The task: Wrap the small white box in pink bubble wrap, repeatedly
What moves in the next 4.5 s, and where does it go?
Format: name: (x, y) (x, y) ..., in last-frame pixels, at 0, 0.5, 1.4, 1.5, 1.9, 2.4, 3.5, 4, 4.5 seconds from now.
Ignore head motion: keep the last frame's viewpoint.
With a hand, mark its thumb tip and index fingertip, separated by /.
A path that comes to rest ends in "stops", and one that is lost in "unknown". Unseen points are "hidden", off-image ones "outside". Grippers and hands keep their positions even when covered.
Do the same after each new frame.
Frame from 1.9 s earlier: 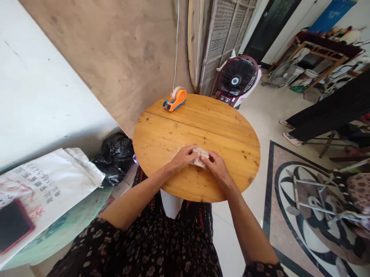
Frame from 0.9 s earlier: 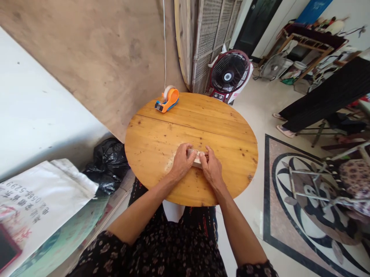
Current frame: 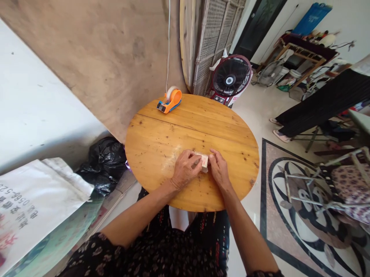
right hand: (212, 155)/(209, 150) (203, 152)/(201, 150) (206, 146)/(206, 149) (206, 146)/(206, 150) (206, 149)/(206, 153) (205, 151)/(207, 155) (215, 149)/(211, 147) (206, 150)/(203, 149) (203, 149)/(202, 151)

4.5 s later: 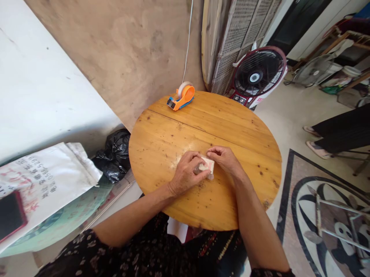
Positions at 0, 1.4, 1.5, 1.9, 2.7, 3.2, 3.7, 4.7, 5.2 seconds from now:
left hand: (206, 169)/(205, 164) (209, 169)/(207, 163) (209, 169)/(207, 163) (209, 168)/(207, 162) (211, 169)/(209, 167) (191, 153)/(191, 143) (199, 161)/(203, 160) (198, 163)/(198, 167) (191, 163)/(197, 158)
right hand: (208, 155)/(207, 156) (209, 159)/(205, 160) (210, 160)/(206, 160) (211, 163)/(206, 163) (225, 153)/(221, 155) (229, 151)/(225, 152) (226, 151)/(222, 152) (207, 176)/(207, 164) (217, 184)/(215, 176)

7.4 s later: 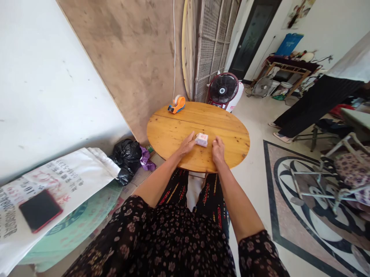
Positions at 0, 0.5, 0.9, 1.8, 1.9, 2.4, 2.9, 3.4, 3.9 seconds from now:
left hand: (196, 141)/(196, 132) (199, 136)/(200, 133) (197, 131)/(200, 131) (198, 133)/(200, 131) (199, 133)/(200, 131) (186, 128)/(190, 127) (195, 131)/(200, 132) (190, 129)/(195, 128) (190, 131)/(194, 131)
right hand: (214, 141)/(214, 135) (205, 137)/(207, 134) (208, 135)/(210, 134) (207, 135)/(208, 132) (206, 135)/(208, 132) (221, 138)/(219, 136) (210, 137)/(212, 134) stops

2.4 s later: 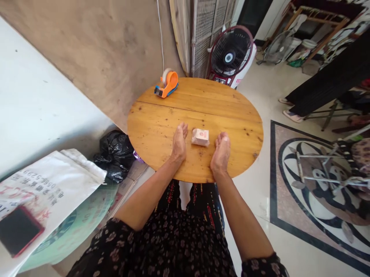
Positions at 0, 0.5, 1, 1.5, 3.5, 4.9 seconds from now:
left hand: (178, 125)/(185, 120) (190, 129)/(198, 128) (184, 126)/(191, 122) (184, 128)/(191, 127) (185, 130)/(190, 128) (197, 135)/(195, 127)
right hand: (228, 138)/(225, 131) (213, 138)/(215, 129) (213, 138)/(216, 129) (216, 139)/(217, 130) (211, 139)/(211, 131) (203, 132)/(204, 126)

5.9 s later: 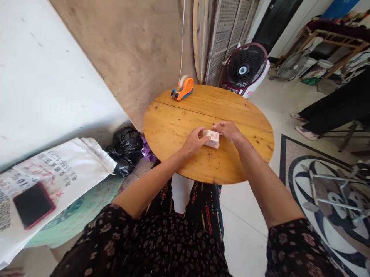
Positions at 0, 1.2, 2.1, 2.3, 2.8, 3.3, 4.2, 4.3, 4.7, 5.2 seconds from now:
pink bubble wrap sheet: (212, 139) (214, 133) (218, 134) (217, 135) (212, 133) (211, 127) (216, 129) (216, 128) (212, 129) (210, 128)
left hand: (209, 138)/(207, 129) (210, 146)/(212, 133) (216, 150)/(215, 137) (209, 134)/(209, 131) (213, 122)/(209, 125) (210, 118)/(205, 122) (214, 122)/(204, 125) (213, 128)/(204, 129) (202, 121)/(198, 125) (193, 123)/(193, 125)
right hand: (213, 127)/(215, 130) (222, 118)/(221, 122) (228, 116)/(227, 120) (228, 115)/(226, 120) (220, 106)/(221, 113) (230, 108)/(225, 108) (228, 124)/(232, 132) (228, 124)/(231, 132) (224, 120)/(226, 118) (228, 121)/(227, 123)

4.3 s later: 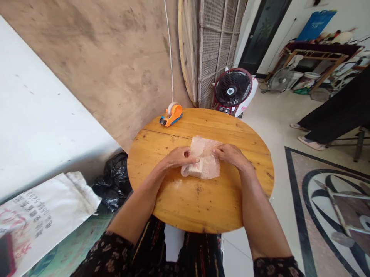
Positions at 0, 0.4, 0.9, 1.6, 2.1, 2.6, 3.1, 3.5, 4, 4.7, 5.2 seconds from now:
small white box: (197, 168) (197, 168) (197, 168) (196, 164) (196, 164) (197, 164) (197, 164) (197, 164) (197, 164) (235, 162) (232, 166)
pink bubble wrap sheet: (202, 158) (199, 158) (198, 155) (198, 155) (199, 164) (202, 171) (199, 173) (197, 174) (195, 177) (196, 174) (194, 173)
left hand: (197, 159)/(189, 159) (187, 151)/(183, 155) (179, 152)/(178, 154) (181, 151)/(182, 150) (184, 144)/(187, 142) (188, 151)/(190, 152) (193, 167)/(200, 145) (195, 169)/(202, 147) (197, 175)/(203, 147) (192, 169)/(203, 147) (193, 168)/(200, 145)
right hand: (215, 151)/(220, 159) (212, 146)/(214, 143) (217, 147)/(216, 148) (216, 146)/(218, 142) (216, 146)/(218, 142) (217, 145)/(218, 141) (217, 145)/(218, 141) (218, 146)/(219, 141) (205, 159)/(200, 154) (234, 166)/(236, 155) (193, 167)/(187, 164)

